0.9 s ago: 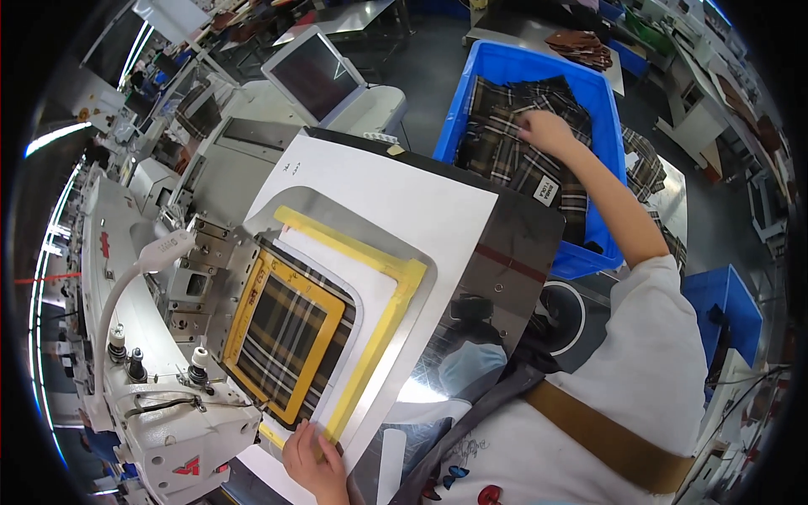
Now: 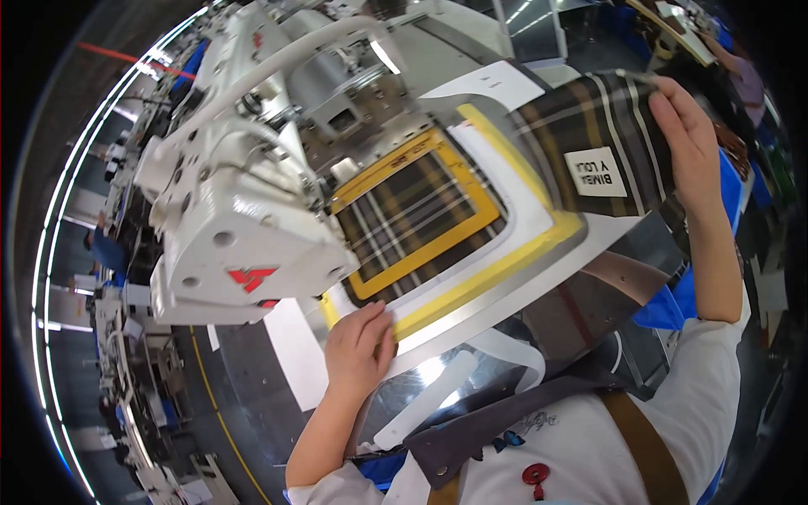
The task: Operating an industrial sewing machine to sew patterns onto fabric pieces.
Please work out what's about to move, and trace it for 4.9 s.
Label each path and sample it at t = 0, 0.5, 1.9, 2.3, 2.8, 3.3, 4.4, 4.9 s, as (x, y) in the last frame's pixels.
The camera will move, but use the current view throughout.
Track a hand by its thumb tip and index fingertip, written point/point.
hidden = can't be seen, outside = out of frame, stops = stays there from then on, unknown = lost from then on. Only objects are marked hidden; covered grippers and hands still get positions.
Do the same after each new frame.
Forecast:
plaid fabric pocket piece with white label: (593, 143) (403, 218) (457, 187) (451, 197) (425, 203) (430, 248) (430, 273) (430, 274)
left hand: (384, 331)/(385, 317) (327, 286)/(322, 270) (384, 233)/(378, 211) (375, 240)/(371, 213) (344, 244)/(348, 218) (353, 271)/(353, 252) (406, 316)/(398, 284) (402, 315)/(396, 285)
right hand: (641, 99)/(621, 91) (429, 168)/(422, 157) (435, 260)/(403, 251) (423, 261)/(407, 249) (414, 280)/(398, 271) (396, 269)/(379, 248) (482, 237)/(468, 211) (484, 235)/(467, 213)

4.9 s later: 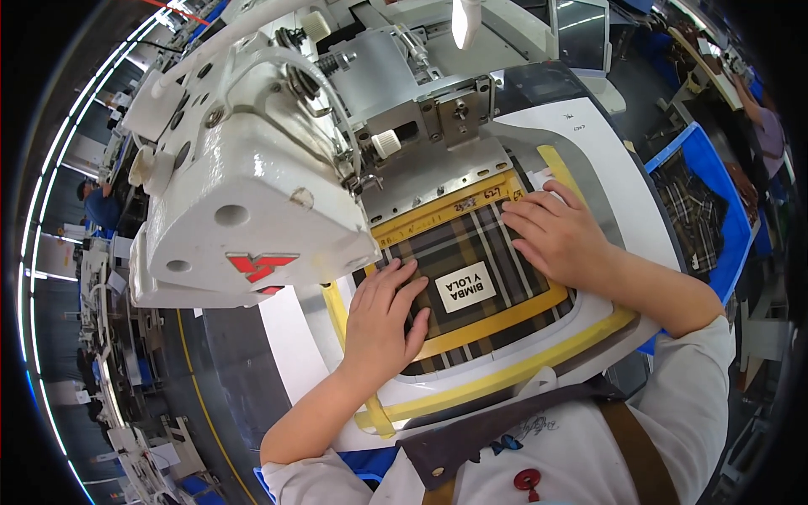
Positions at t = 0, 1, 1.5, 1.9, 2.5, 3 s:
plaid fabric pocket piece with white label: (460, 274) (449, 275) (456, 265) (455, 265) (437, 266) (429, 267)
left hand: (421, 312)/(422, 280) (414, 309)/(412, 280) (487, 286)/(481, 245) (491, 277)/(488, 235) (496, 292)/(488, 245) (487, 312)/(491, 291)
right hand: (520, 244)/(508, 218) (506, 259)/(497, 228) (514, 263)/(501, 229) (520, 267)/(504, 235) (537, 306)/(518, 288) (527, 302)/(511, 285)

